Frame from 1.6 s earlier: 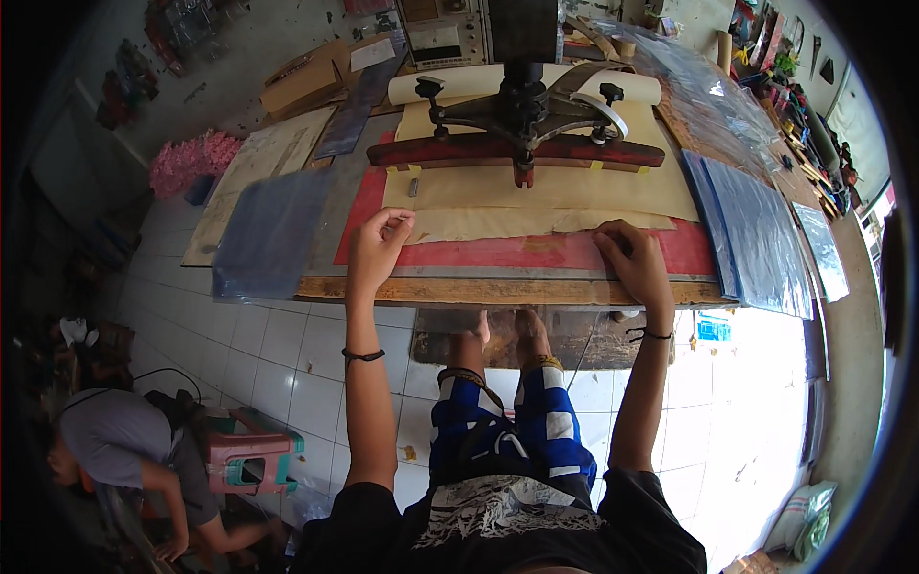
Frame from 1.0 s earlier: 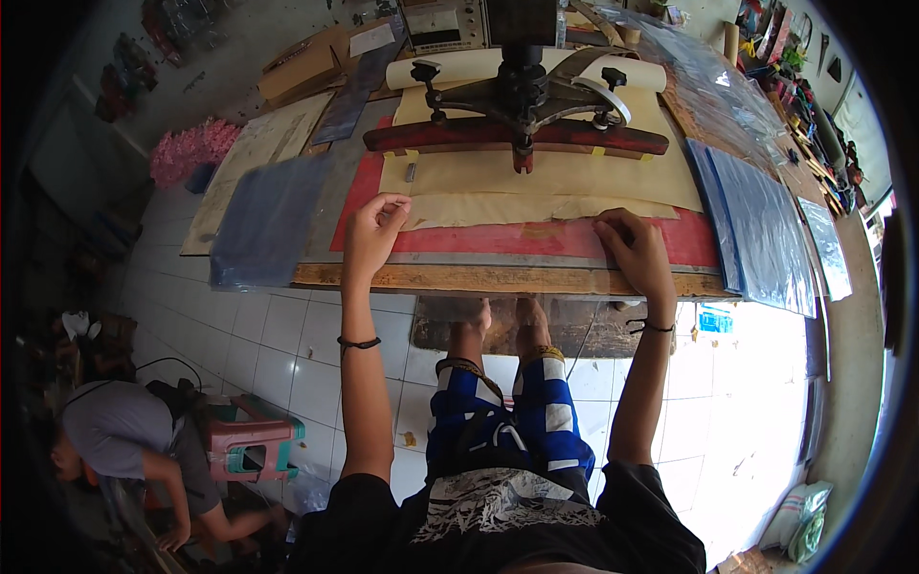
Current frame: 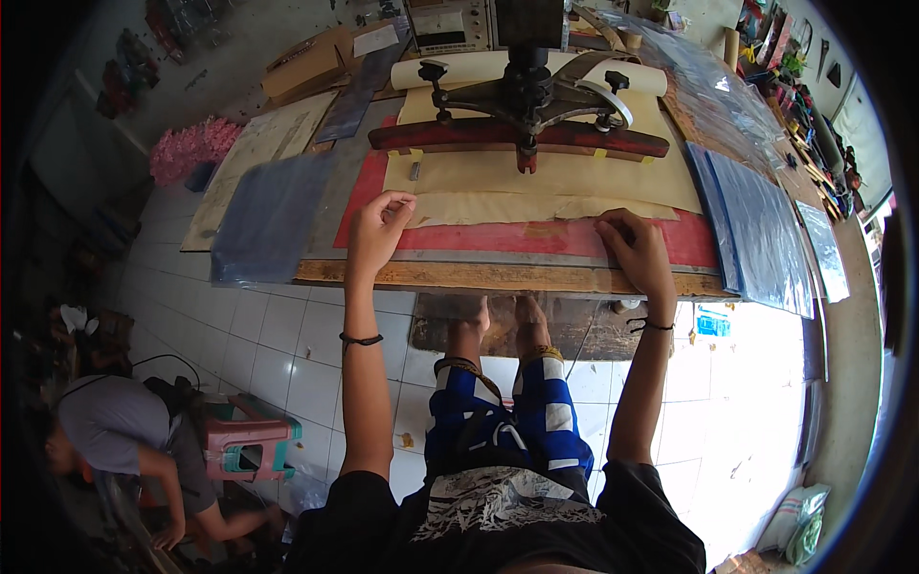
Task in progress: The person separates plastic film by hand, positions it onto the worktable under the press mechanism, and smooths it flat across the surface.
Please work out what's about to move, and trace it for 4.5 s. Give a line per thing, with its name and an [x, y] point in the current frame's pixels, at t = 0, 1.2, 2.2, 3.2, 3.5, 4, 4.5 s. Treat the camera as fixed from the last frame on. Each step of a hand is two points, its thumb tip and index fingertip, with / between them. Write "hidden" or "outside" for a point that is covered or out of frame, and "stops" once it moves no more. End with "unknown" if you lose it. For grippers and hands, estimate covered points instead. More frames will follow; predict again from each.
clear plastic film sheet: [504, 261] [509, 267] [507, 267] [519, 261] [523, 252] stops
left hand: [409, 205]/[410, 200] [414, 206]/[416, 202] [412, 209]/[415, 202] [430, 267]/[430, 249] [468, 216]/[459, 194] [517, 214]/[508, 188] [503, 206]/[497, 197]
right hand: [602, 225]/[603, 223] [604, 225]/[607, 219] [601, 241]/[599, 231] [576, 194]/[574, 175] [579, 204]/[578, 178] [577, 220]/[573, 199] [582, 207]/[580, 195]

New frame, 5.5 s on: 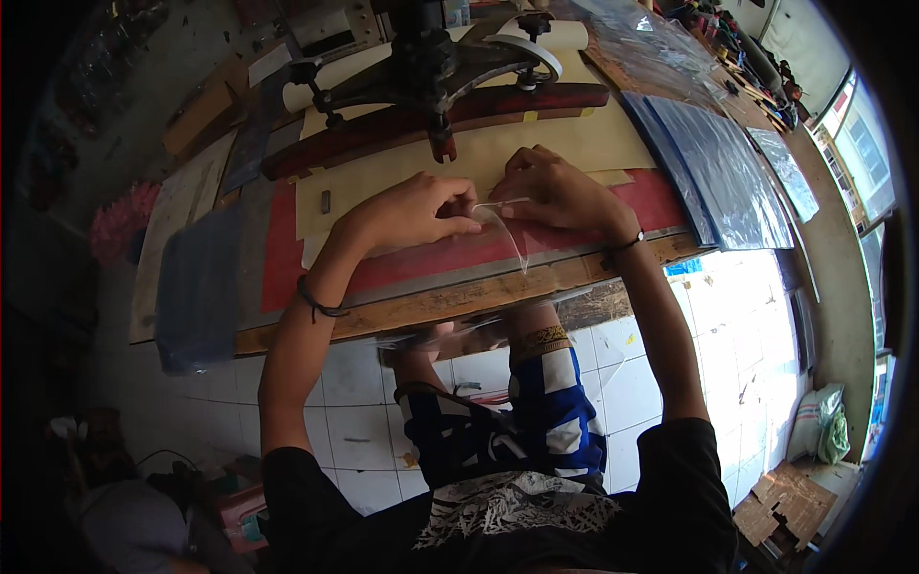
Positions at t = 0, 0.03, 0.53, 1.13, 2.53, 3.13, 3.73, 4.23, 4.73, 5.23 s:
clear plastic film sheet: [474, 263] [474, 265] [471, 267] [453, 244] [451, 238] stops
left hand: [476, 229]/[460, 216] [476, 229]/[462, 219] [480, 214]/[468, 220] [361, 192]/[353, 213] [437, 199]/[379, 155] [425, 190]/[368, 152] [398, 198]/[338, 167] [376, 202]/[329, 173] [342, 228]/[337, 199] [350, 232]/[336, 199]
right hand: [511, 216]/[505, 204] [508, 218]/[503, 205] [510, 202]/[511, 202] [541, 158]/[543, 157] [494, 182]/[495, 144] [490, 167]/[493, 135] [502, 170]/[502, 146] [506, 168]/[505, 143] [515, 174]/[512, 173] [513, 186]/[511, 184]

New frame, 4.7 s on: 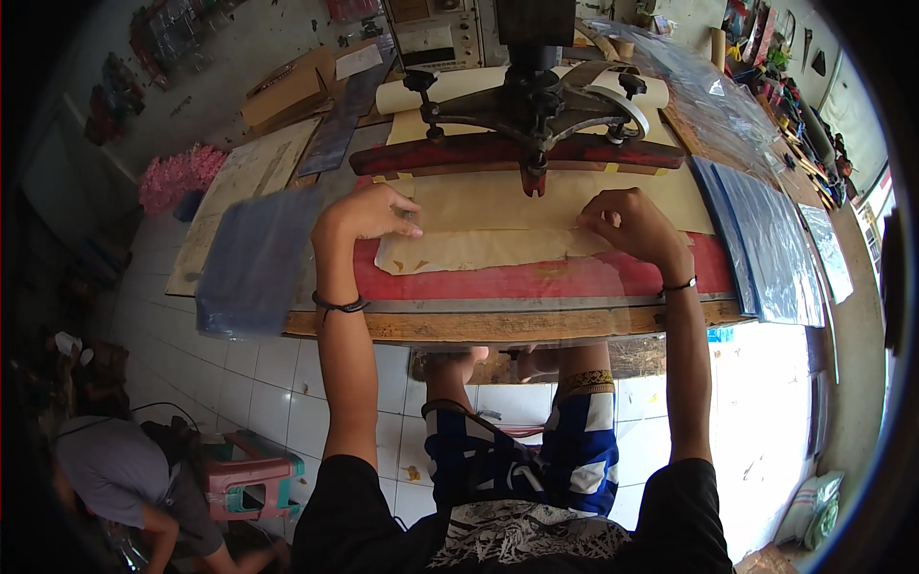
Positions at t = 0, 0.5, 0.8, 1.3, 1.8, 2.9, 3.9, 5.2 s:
left hand: [415, 237]/[413, 208] [423, 243]/[413, 209] [428, 247]/[416, 214] [428, 249]/[416, 212] [425, 249]/[416, 220] [426, 249]/[414, 211] [428, 238]/[421, 208] [428, 253]/[419, 206]
right hand: [588, 220]/[586, 218] [585, 231]/[583, 229] [585, 234]/[583, 230] [585, 238]/[583, 232] [585, 237]/[583, 232] [590, 220]/[592, 217] [601, 209]/[598, 204] [599, 216]/[595, 203]

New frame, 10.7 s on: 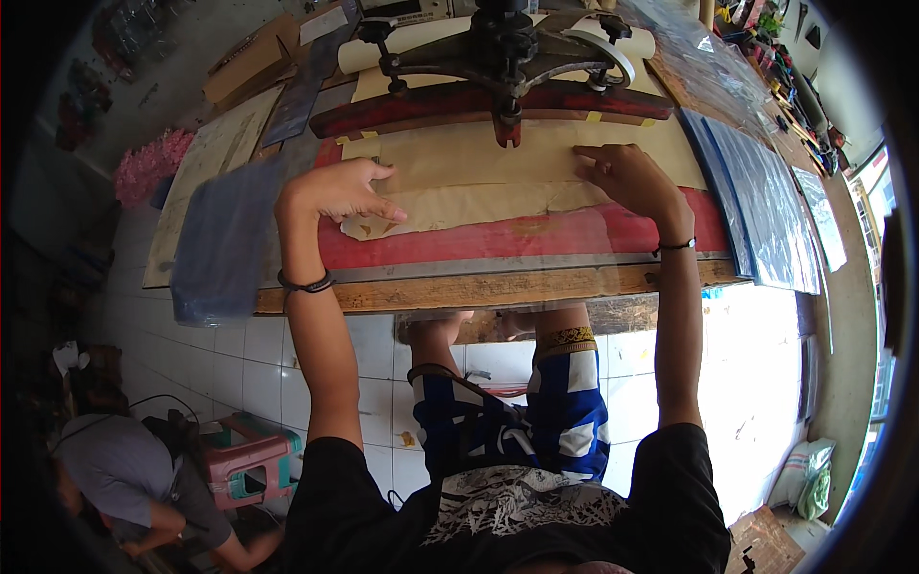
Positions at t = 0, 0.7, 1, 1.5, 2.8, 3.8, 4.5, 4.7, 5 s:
right hand: [583, 169]/[578, 154] [590, 163]/[581, 156] [589, 165]/[579, 155] [583, 169]/[578, 155] [563, 155]/[569, 123] [549, 155]/[567, 120] [568, 166]/[568, 149] [573, 164]/[570, 150] [578, 171]/[572, 159]

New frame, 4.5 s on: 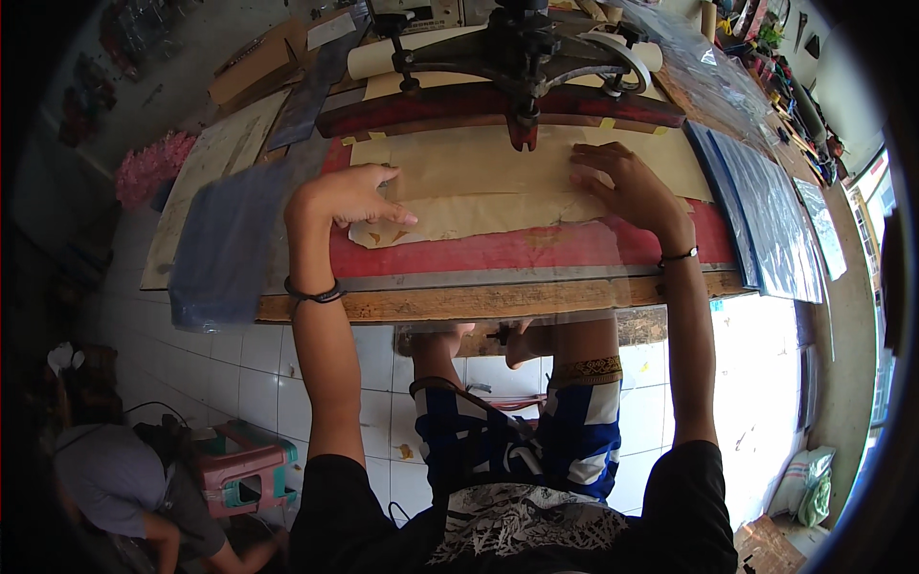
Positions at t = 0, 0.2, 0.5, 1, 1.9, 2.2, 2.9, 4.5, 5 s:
left hand: [411, 228]/[390, 173] [409, 225]/[387, 172] [412, 226]/[391, 172] [410, 229]/[392, 179] [376, 209]/[386, 194] [382, 217]/[389, 204] [368, 229]/[368, 222] stops
right hand: [578, 177]/[578, 161] [584, 175]/[580, 161] [589, 182]/[583, 171] [592, 186]/[584, 174] [590, 186]/[583, 175] [596, 207]/[592, 179] [624, 243]/[625, 223] stops

